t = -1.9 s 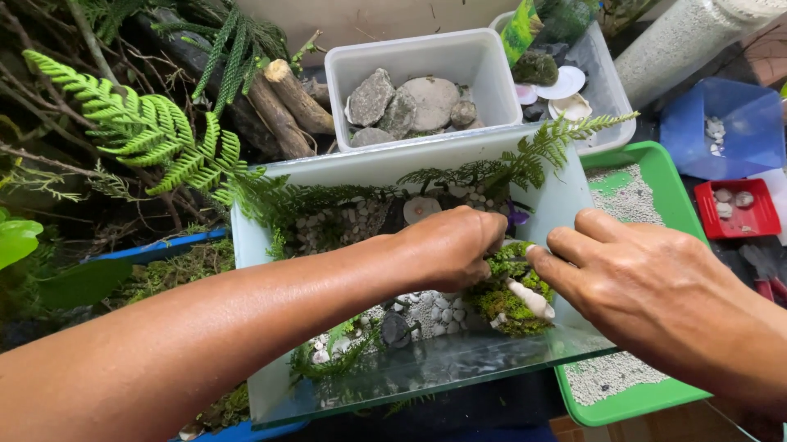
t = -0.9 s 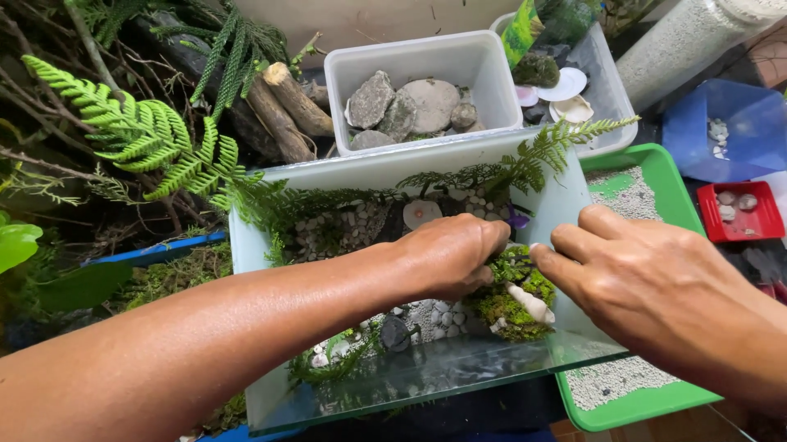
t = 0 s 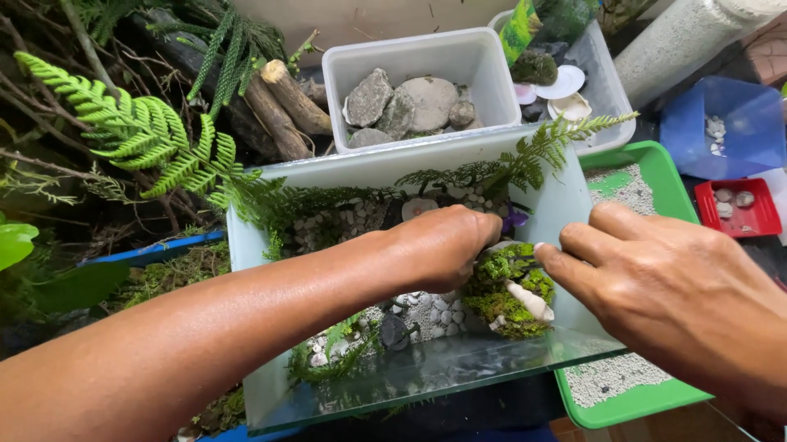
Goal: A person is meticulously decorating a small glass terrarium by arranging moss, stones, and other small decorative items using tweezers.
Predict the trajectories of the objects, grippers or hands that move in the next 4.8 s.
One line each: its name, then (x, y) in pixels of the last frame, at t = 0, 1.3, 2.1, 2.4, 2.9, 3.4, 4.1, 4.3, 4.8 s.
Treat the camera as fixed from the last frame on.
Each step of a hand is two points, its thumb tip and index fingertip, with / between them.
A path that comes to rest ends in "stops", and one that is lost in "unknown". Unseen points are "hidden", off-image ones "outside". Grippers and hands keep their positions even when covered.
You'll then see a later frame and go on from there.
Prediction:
metal tweezers with dark grip: hidden (585, 249) (731, 230) (691, 285) (632, 306) (623, 324) (700, 314) (711, 285) (548, 240)
left hand: (459, 259)/(475, 258) (387, 286)/(395, 307) (163, 352)/(147, 337) (154, 362)/(142, 342) (193, 336)/(171, 319) (195, 319)/(173, 311) (202, 322)/(182, 311) (197, 327)/(179, 312) (78, 377)/(63, 360)
right hand: (581, 265)/(569, 267) (615, 262)/(596, 233) (744, 266)/(743, 232) (679, 309)/(677, 300) (625, 329)/(624, 315) (626, 346)/(623, 330) (694, 328)/(701, 307) (711, 302)/(708, 266) (581, 258)/(570, 218)

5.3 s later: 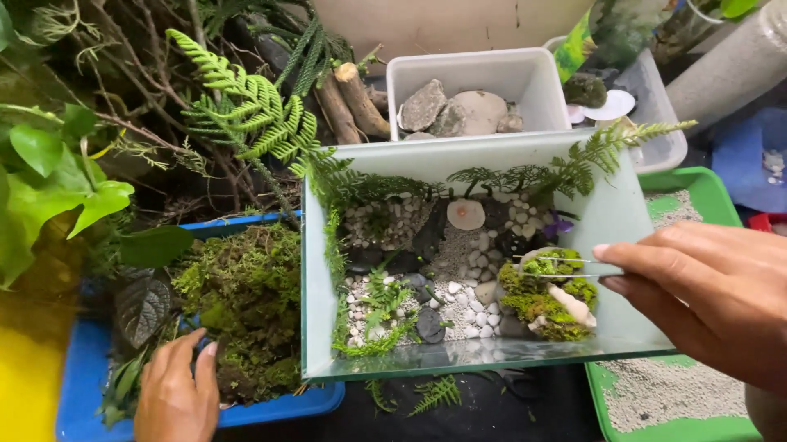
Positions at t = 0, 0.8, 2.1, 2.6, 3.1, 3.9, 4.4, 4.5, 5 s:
metal tweezers with dark grip: (578, 268) (574, 268) (575, 262) (563, 259) (561, 254) (569, 254) (564, 254) (564, 254) (570, 255)
round green moss clump: hidden hidden (225, 344) (230, 359) (238, 362) (169, 326) (242, 264) (241, 252) (205, 320)
left hand: (212, 347)/(204, 331) (236, 346)/(228, 366) (219, 356)/(218, 322) (232, 369)/(224, 340) (242, 375)/(235, 342) (175, 341)/(177, 314) (251, 279)/(256, 251) (251, 265)/(257, 240) (206, 314)/(223, 305)
right hand: (610, 284)/(599, 247) (611, 285)/(595, 250) (615, 277)/(602, 248) (601, 272)/(589, 244) (594, 269)/(585, 249) (600, 267)/(590, 253) (597, 265)/(586, 250) stops

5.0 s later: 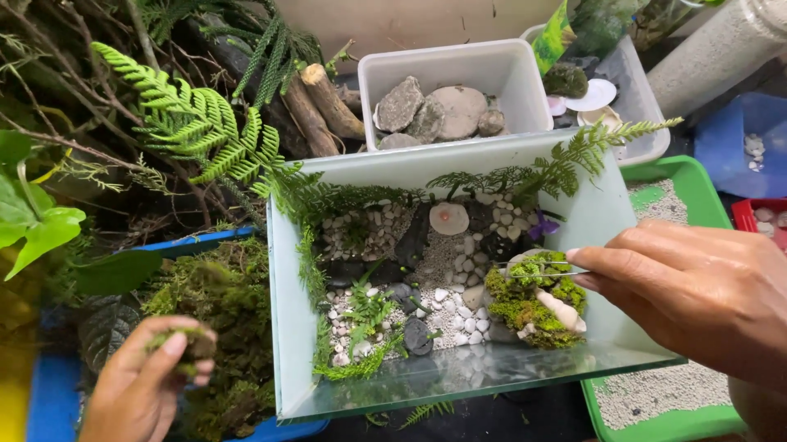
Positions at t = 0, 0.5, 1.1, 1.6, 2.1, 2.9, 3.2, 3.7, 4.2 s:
round green moss clump: (182, 345) (154, 382) (183, 231) hidden hidden (185, 245) (190, 288) stops
left hand: (180, 341)/(199, 330) (175, 355)/(184, 358) (173, 235)/(183, 226) (167, 234)/(170, 242) (173, 235)/(157, 239) (185, 258)/(168, 249) (191, 345)/(183, 359) (222, 380)/(209, 370) (221, 407)/(215, 380)

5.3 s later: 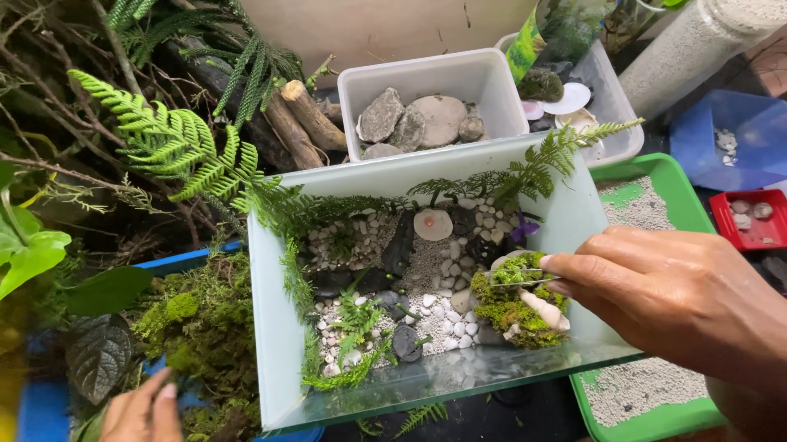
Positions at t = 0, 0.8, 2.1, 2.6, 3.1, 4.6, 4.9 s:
metal tweezers with dark grip: (532, 276) (534, 276) (527, 272) (523, 272) (527, 275) (507, 263) (515, 247)
left hand: (171, 386)/(163, 362) (209, 383)/(188, 344) (218, 424)/(212, 422) unknown
right hand: (567, 287)/(556, 269) (564, 287)/(556, 269) (558, 285)/(548, 263) (547, 285)/(540, 266) (549, 289)/(543, 270) (548, 274)/(530, 260) (566, 264)/(532, 220)

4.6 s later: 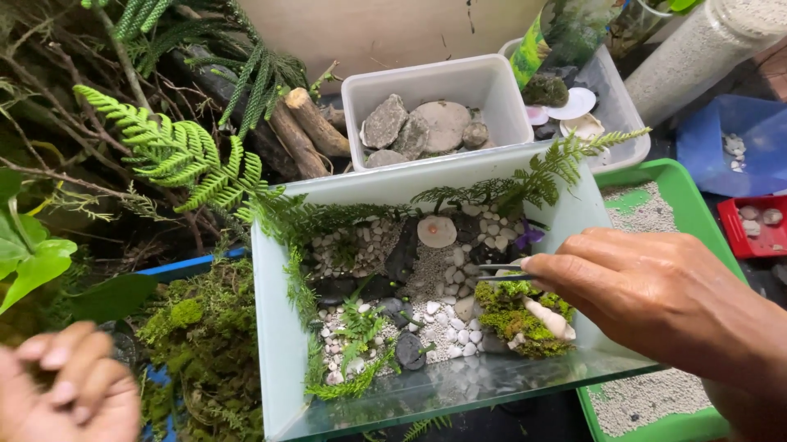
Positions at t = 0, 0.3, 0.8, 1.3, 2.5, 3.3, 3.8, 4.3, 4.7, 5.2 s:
metal tweezers with dark grip: (510, 271) (519, 256) (555, 256) (504, 257) (494, 247) (476, 252) (500, 250) (508, 240) (505, 236) (501, 235)
small green moss tuft: hidden hidden (360, 228) (406, 250) (416, 255) (420, 256) (435, 255) (452, 247) (449, 237) (448, 235)
left hand: (2, 349)/(34, 358) (136, 261)/(184, 305) (357, 146)/(414, 211) (421, 158)/(455, 259) (429, 168)/(458, 260) (432, 171)/(461, 262) (429, 171)/(451, 250) (453, 229)/(444, 253) (448, 221)/(440, 250) (445, 217)/(437, 251)
right hand: (552, 284)/(534, 269) (570, 273)/(536, 229) (591, 272)/(581, 239) (546, 276)/(530, 238) (527, 257)/(514, 233) (522, 257)/(500, 242) (548, 256)/(529, 233) (551, 247)/(539, 226) (544, 245)/(533, 224) (532, 244)/(529, 227)

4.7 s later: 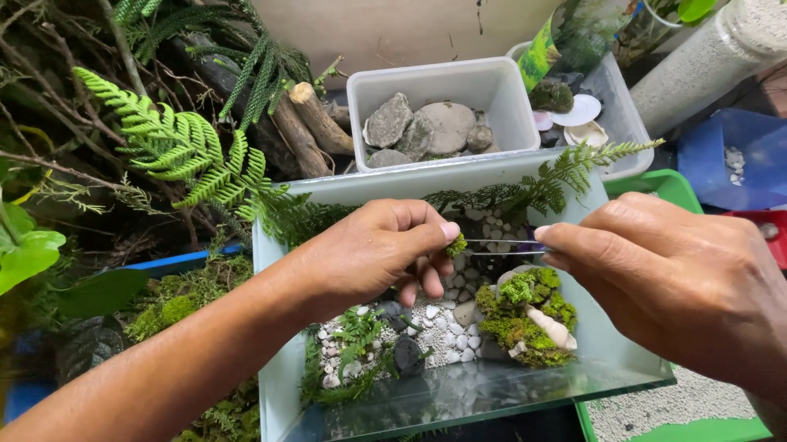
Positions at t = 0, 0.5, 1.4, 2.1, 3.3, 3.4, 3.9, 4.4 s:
metal tweezers with dark grip: (516, 247) (513, 246) (519, 245) (510, 252) (499, 260) stops
small green moss tuft: (456, 244) (455, 242) (466, 246) (488, 258) hidden hidden hidden hidden
left hand: (456, 228)/(447, 257) (453, 224)/(443, 258) (431, 218)/(442, 253) (435, 293)/(435, 299) (437, 309)/(473, 278) (439, 307)/(486, 273) (453, 311)/(479, 288) (444, 308)/(484, 278)
right hand: (557, 257)/(547, 236) (545, 257)/(542, 238) (553, 246)/(550, 236) (537, 248)/(557, 260) (527, 251)/(546, 265) (525, 249)/(545, 265) (532, 254)/(547, 266) (534, 255)/(548, 267)

